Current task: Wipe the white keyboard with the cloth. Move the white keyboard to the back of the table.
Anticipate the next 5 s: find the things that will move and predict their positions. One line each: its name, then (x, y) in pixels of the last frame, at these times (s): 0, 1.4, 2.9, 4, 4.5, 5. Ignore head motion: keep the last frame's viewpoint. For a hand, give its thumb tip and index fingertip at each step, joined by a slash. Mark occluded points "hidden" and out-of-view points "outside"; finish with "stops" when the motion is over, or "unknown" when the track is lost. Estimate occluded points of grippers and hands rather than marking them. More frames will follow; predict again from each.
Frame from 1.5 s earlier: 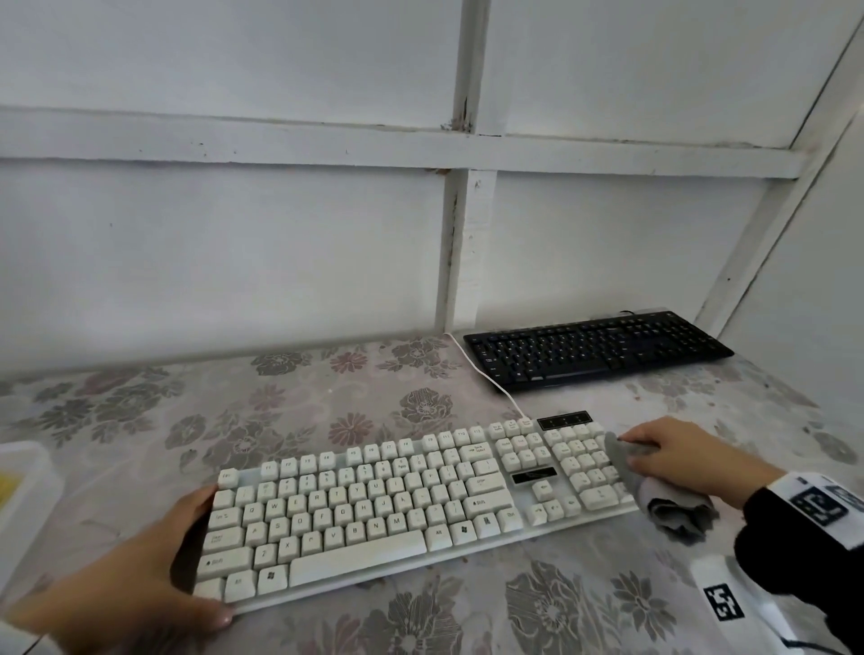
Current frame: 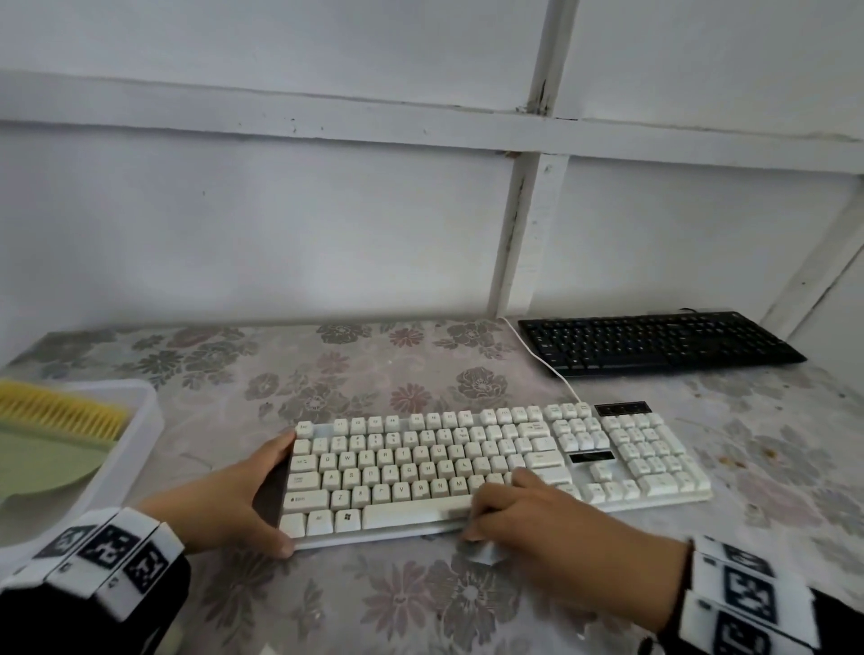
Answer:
white keyboard: (497, 470) (478, 466) stops
gray cloth: (486, 550) (460, 472) (88, 450) (68, 498) (58, 499) hidden
green dustpan with yellow brush: (47, 439) (47, 439) (15, 433) (63, 424) (70, 437) (53, 433)
left hand: (303, 560)/(304, 424) (300, 549)/(260, 414) outside outside outside/(8, 413) (185, 410)/(202, 356)
right hand: (477, 545)/(448, 534) (410, 425)/(382, 409) (85, 412)/(106, 393) (102, 441)/(128, 429) (87, 474)/(147, 423) (378, 430)/(406, 377)

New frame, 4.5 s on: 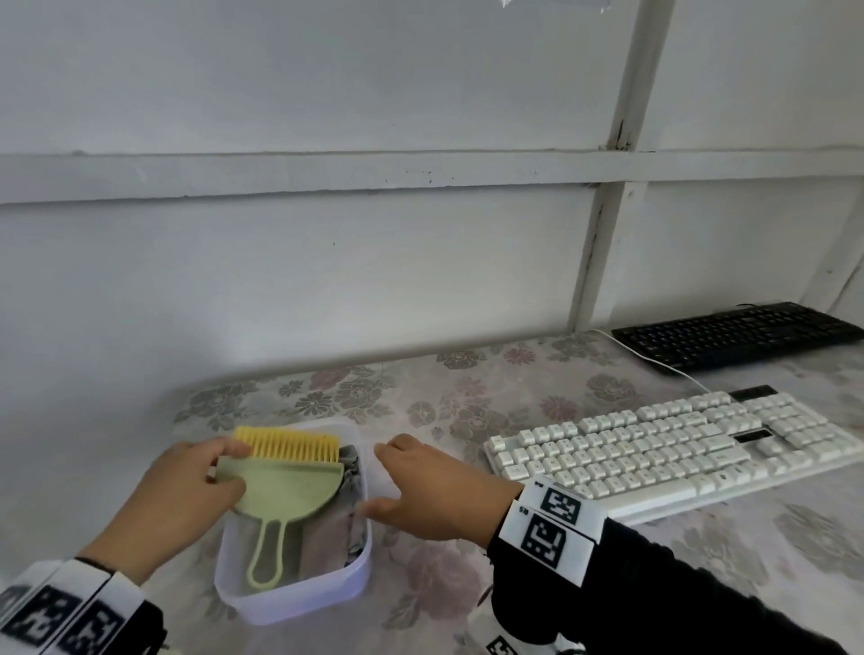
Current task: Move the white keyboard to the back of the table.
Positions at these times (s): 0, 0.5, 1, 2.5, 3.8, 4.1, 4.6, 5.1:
white keyboard: (675, 451) (675, 451) (675, 462) (553, 421) (510, 371) (522, 366) stops
left hand: (244, 485)/(255, 457) (464, 426)/(454, 378) (600, 523)/(522, 434) (463, 485)/(415, 445) (433, 406)/(396, 395) (451, 400)/(425, 379) (441, 463)/(391, 406) (303, 616)/(223, 494)
right hand: (362, 500)/(376, 452) (605, 428)/(597, 382) (824, 455)/(808, 399) (681, 425)/(670, 389) (612, 373)/(619, 357) (622, 375)/(621, 352) (560, 424)/(539, 369) (337, 572)/(357, 448)

